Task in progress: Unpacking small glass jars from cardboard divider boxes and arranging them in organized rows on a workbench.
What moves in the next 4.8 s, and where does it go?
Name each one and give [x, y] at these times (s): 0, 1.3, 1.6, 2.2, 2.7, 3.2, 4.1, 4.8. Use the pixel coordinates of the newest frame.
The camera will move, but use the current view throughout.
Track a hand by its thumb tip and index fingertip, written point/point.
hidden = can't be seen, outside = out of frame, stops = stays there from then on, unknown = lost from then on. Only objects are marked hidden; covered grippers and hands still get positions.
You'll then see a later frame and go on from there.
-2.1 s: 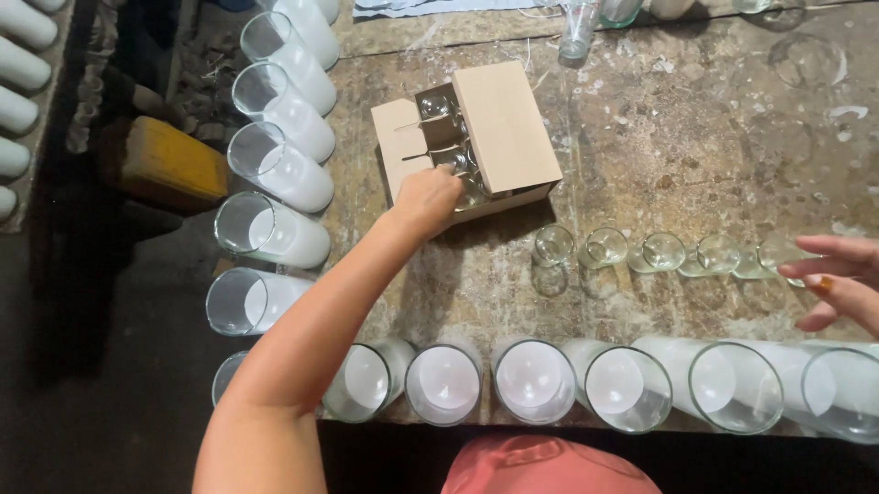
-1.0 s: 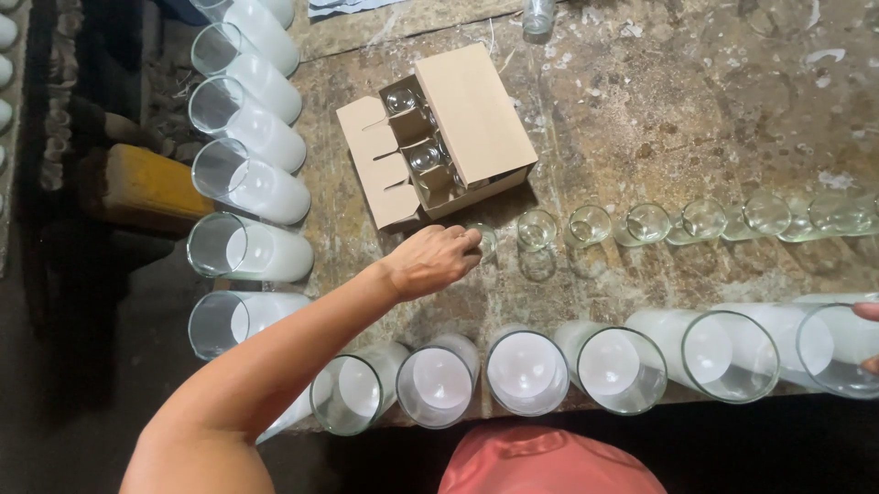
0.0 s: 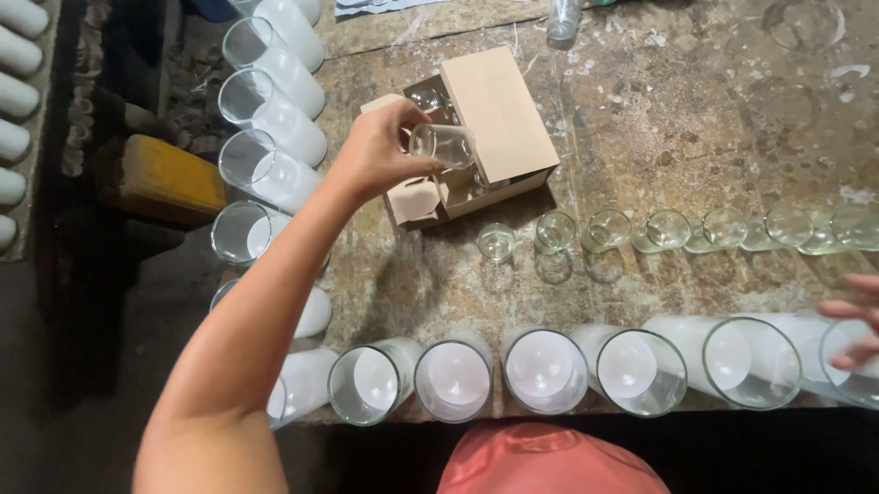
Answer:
cardboard divider box: [467, 137] [467, 137] [453, 138] [467, 118] [526, 71] [511, 78] stops
blue-handled scissors: hidden [546, 203] [601, 137] [561, 136] [677, 130] [707, 134] [462, 218] hidden
small clear glass jar: [442, 145] [444, 252] stops
small clear glass jar: hidden hidden hidden [500, 150] [500, 150] [460, 173] [368, 226] [387, 257]
left hand: [439, 165]/[425, 133] [291, 350]/[283, 310] [398, 234]/[369, 176] [448, 202]/[391, 148] [517, 118]/[502, 78] [553, 113]/[545, 94] [296, 318]/[233, 273] outside
right hand: outside/[849, 277] [478, 238]/[451, 243] [535, 136]/[535, 113] [562, 139]/[544, 117] [648, 79]/[645, 89] [653, 104]/[639, 96] [371, 253]/[339, 205] [438, 160]/[414, 156]

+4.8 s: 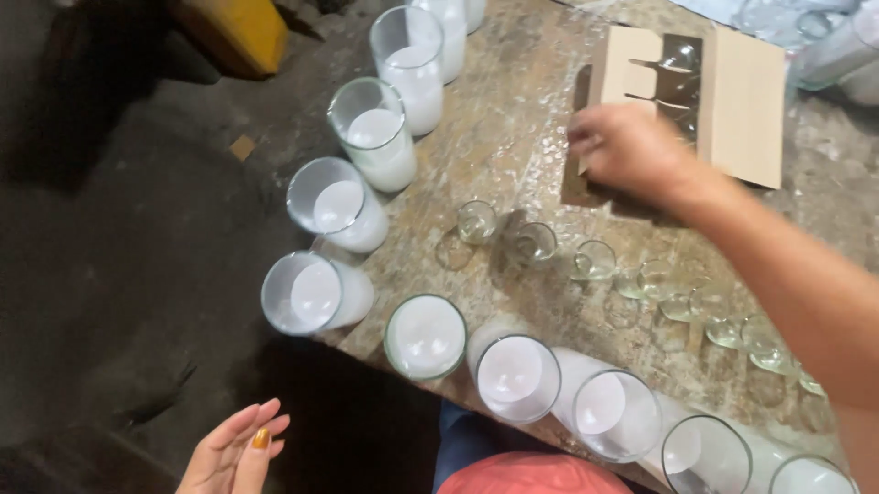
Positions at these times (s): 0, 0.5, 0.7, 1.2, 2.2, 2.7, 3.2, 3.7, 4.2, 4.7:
blue-handled scissors: hidden hidden hidden hidden [664, 145] [729, 149] [789, 165] [847, 129] [828, 129] [815, 132]
small clear glass jar: [680, 56] [678, 55] [681, 52] [506, 123] [489, 166] [494, 171] [497, 180] stops
small clear glass jar: hidden hidden hidden hidden hidden hidden hidden [707, 132] [645, 76] [510, 141]
left hand: [263, 434]/[262, 411] [329, 333]/[327, 300] [417, 258]/[429, 235] [508, 137]/[516, 130] [478, 188]/[483, 164] [488, 199]/[494, 165] [562, 151]/[542, 127] [670, 121]/[685, 119] [609, 34]/[617, 44] [480, 125]/[489, 126]
right hand: [589, 156]/[562, 139] [667, 76]/[694, 65] [676, 53]/[680, 58] [668, 61]/[687, 78] [609, 133]/[602, 111] [678, 119]/[678, 102] [685, 141]/[716, 105] [820, 134]/[847, 99] [785, 136]/[816, 109] [780, 143]/[800, 143]

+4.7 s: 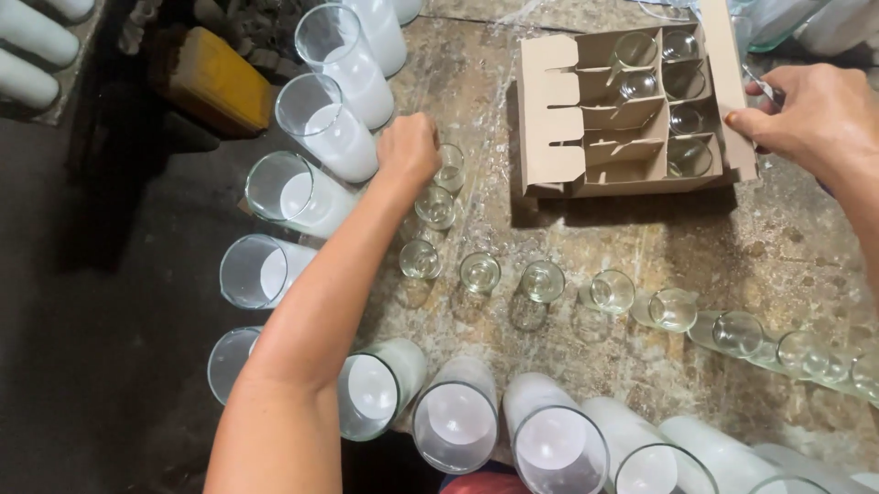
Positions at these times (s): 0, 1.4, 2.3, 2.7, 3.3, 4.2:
blue-handled scissors: [766, 93] [828, 147] [822, 143] [819, 140] [811, 136] [782, 96]
small clear glass jar: [635, 51] hidden [469, 106] stops
small clear glass jar: [637, 86] [637, 86] [637, 86] [643, 61] [653, 21] [473, 47]
right hand: [731, 113]/[756, 108] [760, 108]/[764, 103] [757, 115]/[765, 98] [751, 108]/[763, 101] [748, 107]/[760, 93] [738, 109]/[760, 100]

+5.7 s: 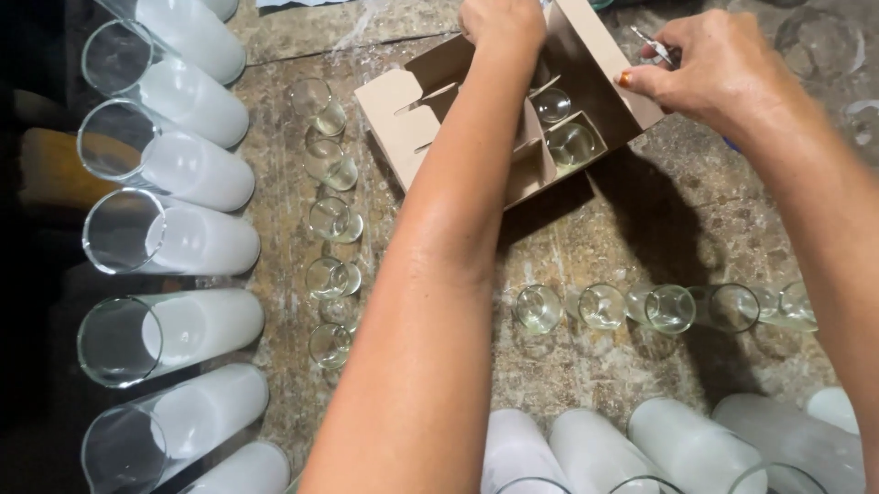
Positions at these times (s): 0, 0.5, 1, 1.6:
cardboard divider box: [515, 117] [509, 125] [506, 127] [506, 142]
blue-handled scissors: [666, 58] [664, 55] [658, 56] [673, 78]
small clear glass jar: hidden hidden outside [312, 48]
right hand: [627, 80]/[650, 84] [621, 77]/[651, 44] [614, 81]/[642, 68] [636, 100]/[665, 65]

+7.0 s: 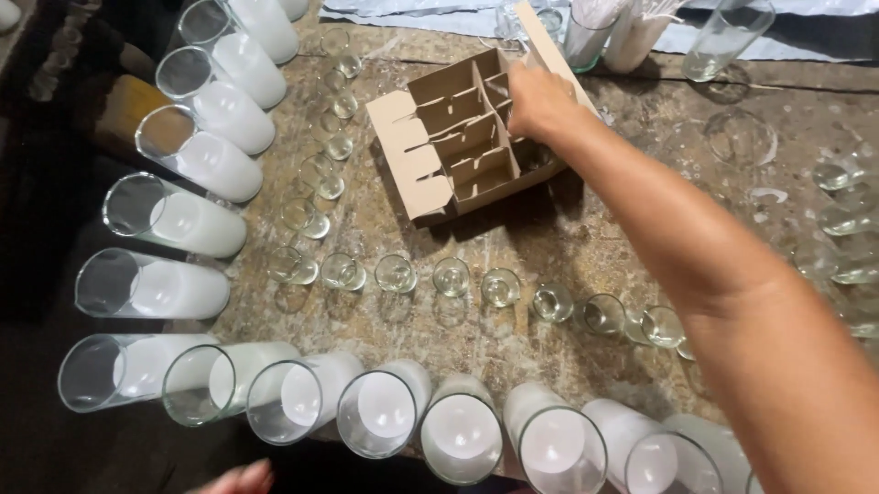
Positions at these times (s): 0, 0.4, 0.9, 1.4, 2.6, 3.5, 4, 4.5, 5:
blue-handled scissors: hidden [832, 216] outside outside [836, 293] outside outside [656, 157] [585, 178]
small clear glass jar: hidden hidden [858, 276] [791, 272] [773, 271] [773, 271] [773, 271] [773, 271] hidden
small clear glass jar: hidden [661, 95] [738, 260] [714, 256] [708, 255] [708, 255] [708, 255] [708, 255] hidden
small clear glass jar: hidden hidden [535, 158] [535, 158] [536, 153] [634, 204] [692, 246] hidden hidden
right hand: [521, 120]/[520, 89] [710, 109]/[724, 66] outside [787, 288]/[787, 250] [794, 317]/[785, 257] [849, 309]/[845, 247] [850, 333]/[838, 275] [599, 126]/[602, 126] [504, 164]/[533, 126]

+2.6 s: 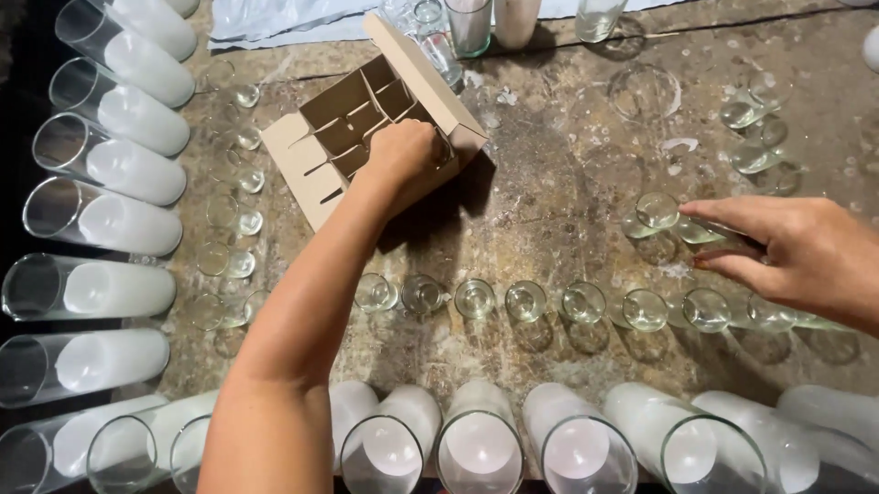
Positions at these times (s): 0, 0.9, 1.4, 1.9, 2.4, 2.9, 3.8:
cardboard divider box: [368, 134] [368, 134] [368, 134] [382, 149] [384, 152] [399, 142] hidden
blue-handled scissors: [735, 236] [790, 225] [795, 244] [556, 129] [494, 163] [543, 198] hidden
small clear glass jar: [439, 148] [520, 187] [606, 211] hidden hidden hidden hidden
left hand: [457, 159]/[424, 164] [526, 196]/[518, 187] [594, 222]/[590, 226] [328, 166]/[296, 150] [353, 194]/[328, 190] [332, 168]/[327, 154] outside
right hand: [702, 267]/[683, 209] [745, 250]/[731, 190] [757, 272]/[738, 216] [494, 109]/[502, 107] [410, 165]/[438, 120] [470, 139]/[482, 124] [308, 248]/[244, 228]

